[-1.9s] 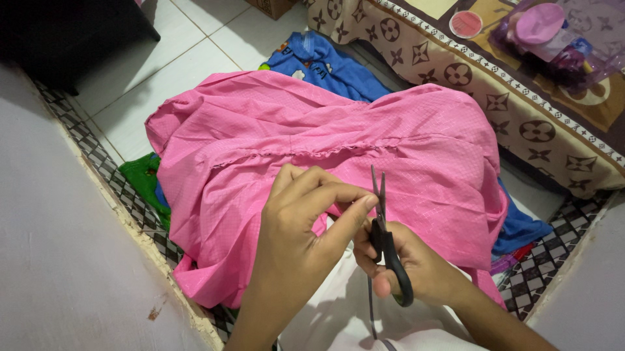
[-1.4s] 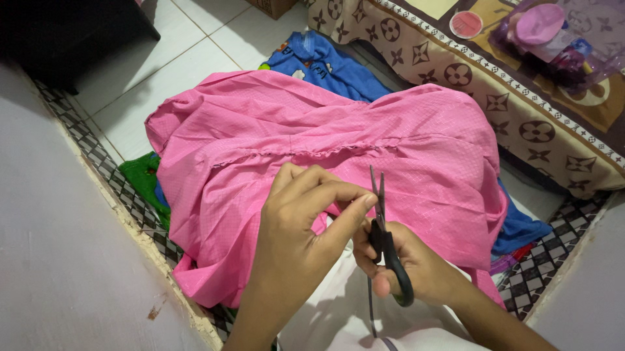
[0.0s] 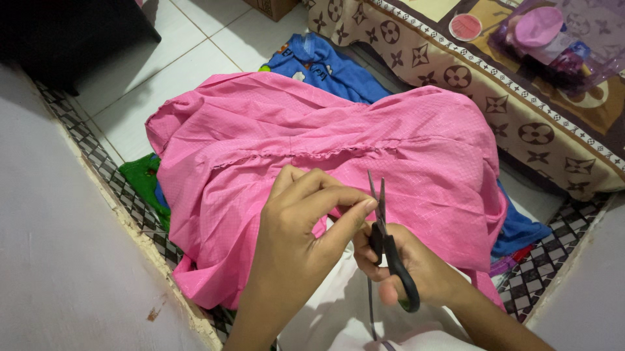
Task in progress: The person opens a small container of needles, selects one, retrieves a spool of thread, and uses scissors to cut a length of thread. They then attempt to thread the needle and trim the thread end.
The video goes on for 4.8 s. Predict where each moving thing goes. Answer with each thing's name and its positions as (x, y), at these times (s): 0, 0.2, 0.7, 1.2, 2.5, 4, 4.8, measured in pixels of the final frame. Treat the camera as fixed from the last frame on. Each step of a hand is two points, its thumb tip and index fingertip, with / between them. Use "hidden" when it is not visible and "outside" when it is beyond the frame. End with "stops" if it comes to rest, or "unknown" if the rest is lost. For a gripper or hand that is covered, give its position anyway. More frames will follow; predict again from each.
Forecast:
black-handled scissors: (385, 240) (384, 238) (385, 241) (381, 241) (413, 208) (432, 163) (428, 157)
left hand: (367, 211)/(361, 206) (367, 209)/(361, 205) (366, 210)/(363, 206) (361, 204)/(358, 198) (362, 207)/(357, 203) (209, 160)/(208, 161) (207, 146)/(208, 145)
right hand: (390, 297)/(380, 260) (388, 291)/(382, 260) (392, 293)/(380, 260) (385, 289)/(380, 264) (421, 231)/(394, 231) (451, 167)/(460, 163) (358, 146)/(360, 142)

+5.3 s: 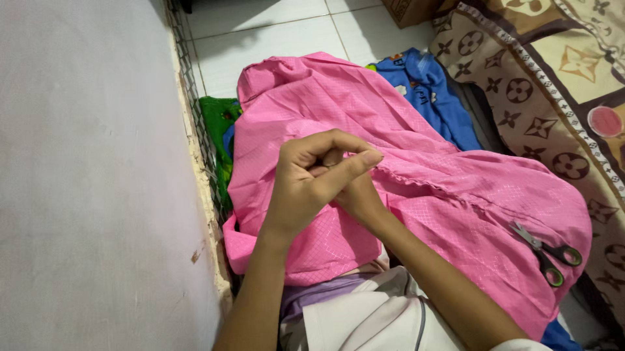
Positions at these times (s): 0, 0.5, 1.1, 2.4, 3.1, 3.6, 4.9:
sewing needle: hidden hidden hidden outside (532, 327) (564, 340) (560, 336)
length of thin thread: hidden hidden hidden outside (587, 345) outside outside
left hand: (369, 160)/(372, 154) (363, 153)/(365, 152) (435, 209)/(430, 214) outside (557, 344)/(566, 330) outside outside/(594, 346)
right hand: (316, 177)/(324, 178) (341, 196)/(339, 183) (500, 238)/(495, 228) outside (560, 340)/(617, 332) (563, 343)/(618, 334) (555, 338)/(620, 337)

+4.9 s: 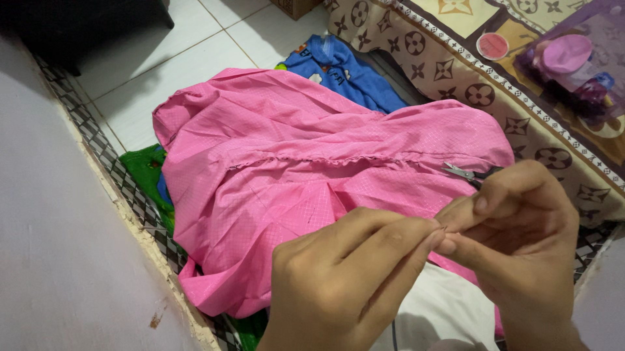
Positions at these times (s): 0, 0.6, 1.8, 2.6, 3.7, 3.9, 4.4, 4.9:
sewing needle: (444, 230) (438, 228) (432, 224) (430, 227) (431, 238) (435, 240) (444, 249) (439, 241)
length of thin thread: (443, 227) (438, 228) (434, 226) (432, 229) hidden hidden (442, 249) (441, 242)
left hand: (424, 248)/(425, 226) (419, 247)/(419, 226) (416, 244)/(416, 223) (415, 242)/(417, 221) (419, 242)/(421, 225) (425, 247)/(429, 227) (426, 253)/(425, 241) (430, 252)/(428, 237)
right hand: (441, 234)/(484, 209) (440, 234)/(484, 218) (438, 237)/(485, 213) (438, 238)/(481, 216) (438, 250)/(483, 225) (449, 253)/(499, 218) (460, 251)/(547, 219) (448, 240)/(537, 225)

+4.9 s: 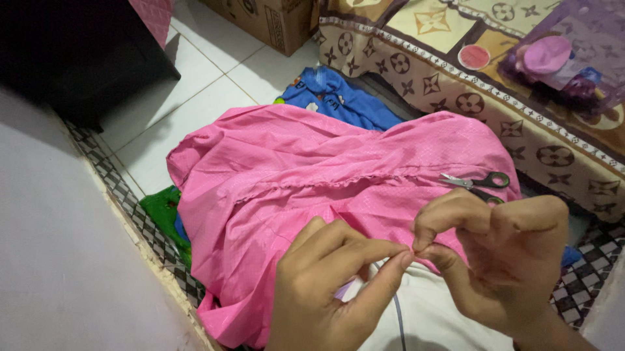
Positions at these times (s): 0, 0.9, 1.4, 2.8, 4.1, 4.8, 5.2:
sewing needle: (413, 253) (401, 243) hidden hidden (412, 255) stops
length of thin thread: (411, 253) (393, 242) hidden hidden hidden hidden hidden
left hand: (404, 265)/(399, 250) (379, 254)/(367, 250) (373, 240)/(367, 237) (370, 254)/(365, 246) (396, 266)/(396, 249) stops
right hand: (423, 252)/(492, 229) (410, 244)/(462, 220) (404, 244)/(460, 222) (413, 270)/(412, 249) stops

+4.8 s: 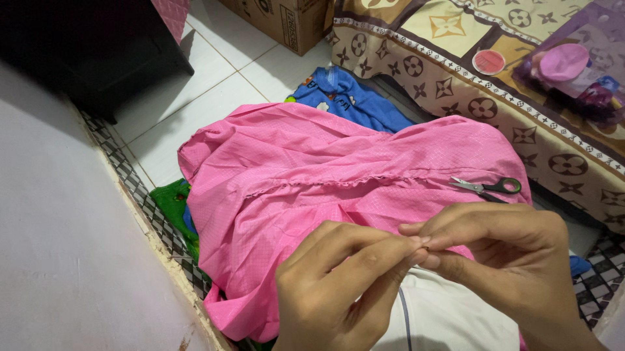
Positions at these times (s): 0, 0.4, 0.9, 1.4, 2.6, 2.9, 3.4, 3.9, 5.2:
sewing needle: (426, 249) (427, 247) (427, 246) hidden hidden hidden hidden (449, 250) hidden
left hand: (410, 258)/(414, 240) (409, 256)/(417, 240) (410, 255)/(415, 239) (419, 250)/(417, 235) (409, 253)/(404, 241) (411, 248)/(402, 239) (382, 233)/(364, 232) (441, 253)/(420, 241) (508, 247)/(488, 240)
right hand: (429, 264)/(425, 245) (431, 262)/(426, 243) (431, 260)/(425, 241) (429, 261)/(423, 245) (417, 253)/(427, 234) (413, 242)/(423, 231) (455, 233)/(455, 227) (452, 263)/(456, 246) (509, 249)/(507, 242)

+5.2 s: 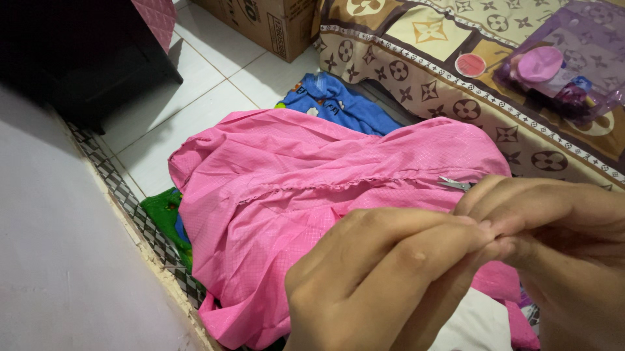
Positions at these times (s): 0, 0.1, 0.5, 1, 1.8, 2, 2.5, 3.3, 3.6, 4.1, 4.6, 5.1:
black-handled scissors: (463, 185) (463, 185) (463, 185) (463, 185) (463, 185) (463, 185) (463, 185) (579, 145) outside (483, 256) (476, 256) (474, 255)
length of thin thread: hidden hidden hidden hidden (483, 235) (479, 236) (467, 226) hidden hidden (473, 240) stops
left hand: (490, 244)/(469, 238) (486, 244)/(473, 238) (486, 245)/(472, 239) (471, 243)/(465, 237) (465, 237)/(464, 229) (463, 239)/(460, 229) (456, 230)/(452, 218) (437, 225)/(431, 222) (437, 225)/(432, 220) (455, 238)/(453, 231) stops
right hand: (493, 247)/(491, 240) (491, 247)/(489, 240) (490, 252)/(487, 242) (481, 249)/(481, 241) (493, 156)/(494, 153) (489, 156)/(488, 150) (507, 157)/(508, 149) (491, 212)/(493, 183) (544, 204)/(488, 198) (454, 340)/(443, 238) (447, 334)/(446, 246) (437, 322)/(439, 240)

